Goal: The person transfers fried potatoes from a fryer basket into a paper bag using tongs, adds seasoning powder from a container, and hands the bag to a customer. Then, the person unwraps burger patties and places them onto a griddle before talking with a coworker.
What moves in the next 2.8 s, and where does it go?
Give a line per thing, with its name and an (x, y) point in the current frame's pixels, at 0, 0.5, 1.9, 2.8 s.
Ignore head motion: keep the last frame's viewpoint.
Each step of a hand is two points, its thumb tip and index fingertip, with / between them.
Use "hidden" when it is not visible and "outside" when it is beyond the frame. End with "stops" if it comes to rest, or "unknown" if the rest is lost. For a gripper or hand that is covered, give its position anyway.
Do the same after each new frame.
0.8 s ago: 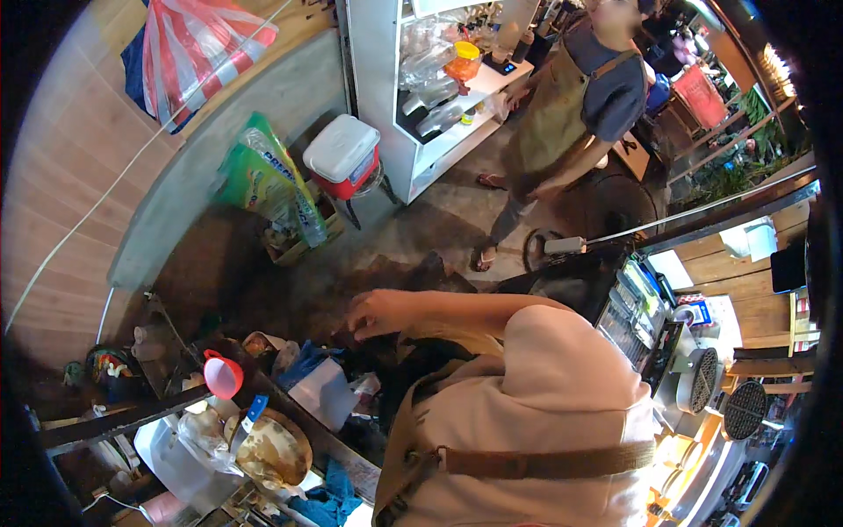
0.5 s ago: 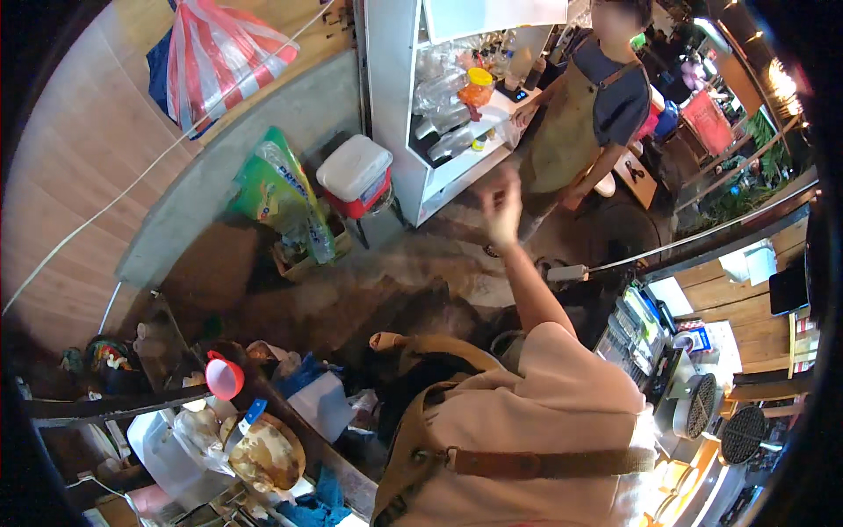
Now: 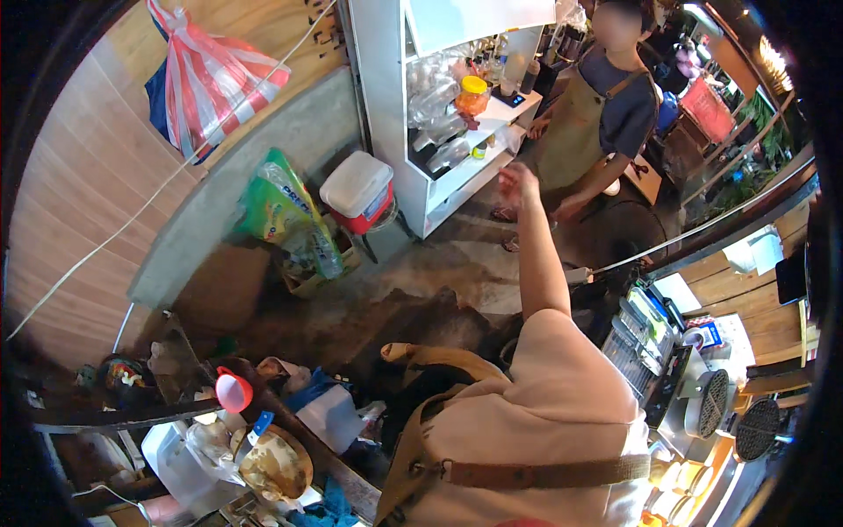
left hand: (303, 429)/(303, 427) (286, 442)/(286, 441) outside (272, 322)/(270, 317)
right hand: (514, 157)/(511, 157) (456, 208)/(457, 208) (485, 270)/(478, 277) (295, 321)/(279, 306)

